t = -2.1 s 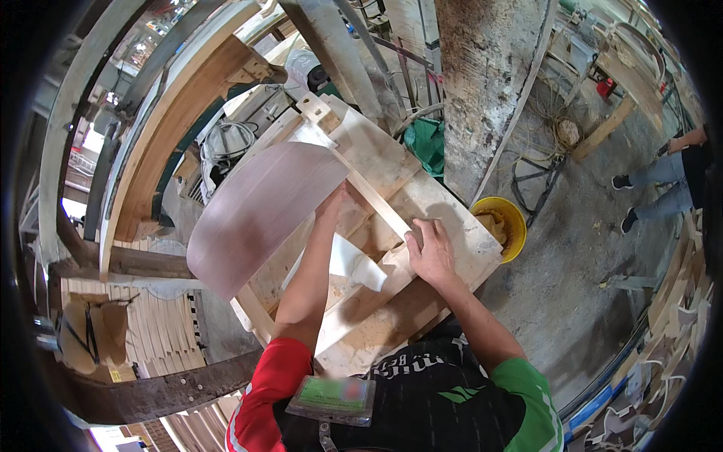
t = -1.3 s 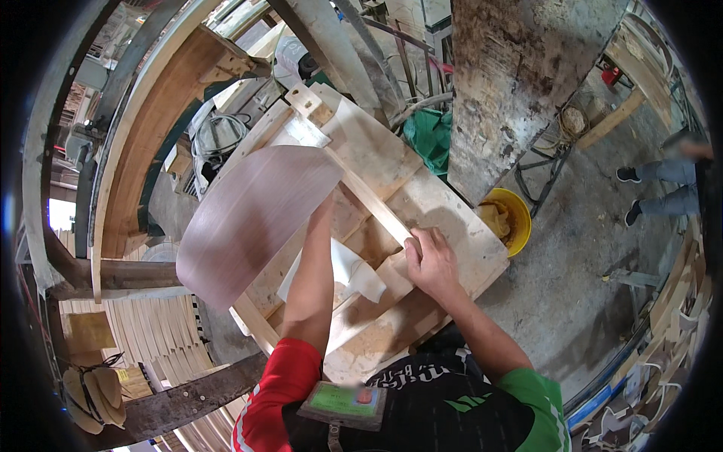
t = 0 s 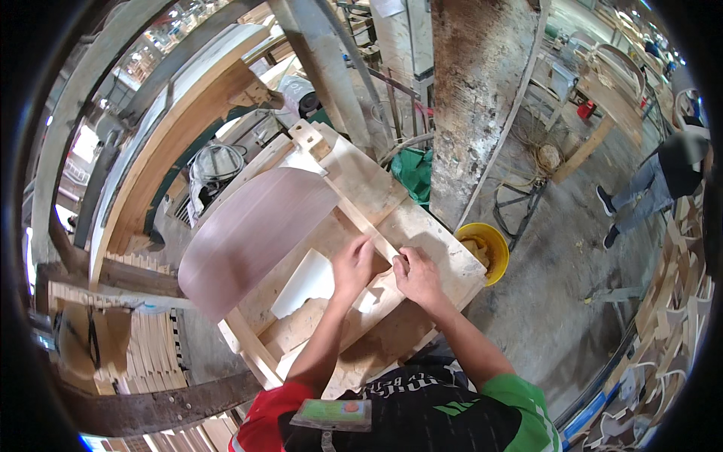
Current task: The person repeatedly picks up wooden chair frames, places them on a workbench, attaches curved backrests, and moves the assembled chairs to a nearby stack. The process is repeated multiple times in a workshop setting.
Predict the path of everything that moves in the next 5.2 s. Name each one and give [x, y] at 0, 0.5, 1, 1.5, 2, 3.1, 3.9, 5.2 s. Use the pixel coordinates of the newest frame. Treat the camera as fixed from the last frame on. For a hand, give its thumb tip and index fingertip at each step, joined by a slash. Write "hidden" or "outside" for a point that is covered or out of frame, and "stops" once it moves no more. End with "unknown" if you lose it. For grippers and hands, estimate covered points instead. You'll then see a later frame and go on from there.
wooden chair frame with curved backrest: [316, 277] [307, 290] [319, 321] [357, 356] [481, 372] hidden hidden hidden
left hand: [367, 245]/[365, 238] [266, 374]/[267, 376] [257, 349]/[262, 349] [290, 407]/[292, 407] [365, 433]/[345, 419] unknown
right hand: [397, 260]/[403, 250] [437, 311]/[448, 292] [444, 324]/[444, 304] [486, 368]/[493, 346] [537, 405]/[541, 395] unknown

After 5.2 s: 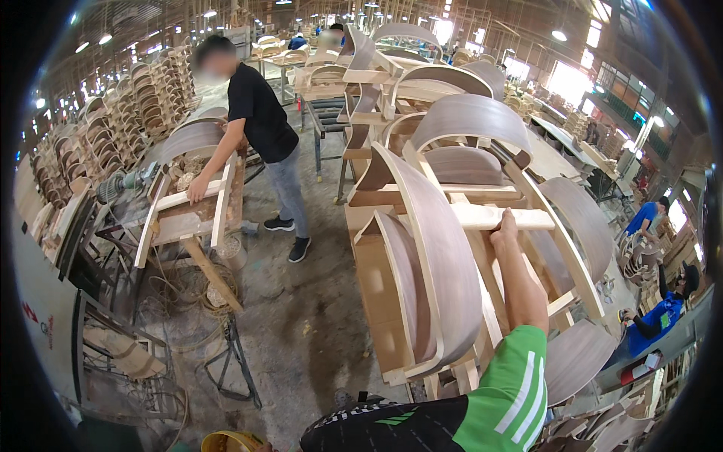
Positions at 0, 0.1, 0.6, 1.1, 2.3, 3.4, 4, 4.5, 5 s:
wooden chair frame with curved backrest: [497, 215] [496, 212] [491, 209] [477, 197] hidden hidden hidden hidden hidden
left hand: [264, 423]/[270, 429] [265, 427]/[270, 433] [270, 430]/[277, 435] outside outside unknown
right hand: [506, 204]/[501, 206] [500, 204]/[494, 206] [497, 199]/[489, 205] [466, 207]/[469, 218] outside unknown

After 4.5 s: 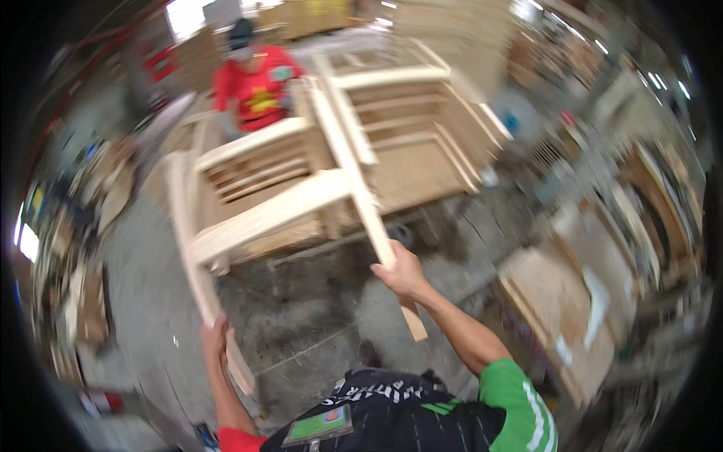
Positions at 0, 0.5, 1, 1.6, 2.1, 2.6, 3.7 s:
H-shaped wooden chair frame without backrest: [271, 215] [466, 336] [564, 341] [561, 338] [563, 335] [570, 340] [568, 343]
left hand: [221, 313]/[221, 317] [337, 352]/[330, 347] [510, 325]/[501, 324] [521, 313]/[514, 310] [524, 313]/[515, 308] [516, 317]/[508, 312] [541, 309]/[546, 283]
right hand: [373, 267]/[382, 243] [502, 395]/[513, 388] [552, 418]/[554, 419] [532, 417]/[534, 423] [515, 436]/[522, 439] [511, 446]/[521, 446] [504, 442]/[513, 445]

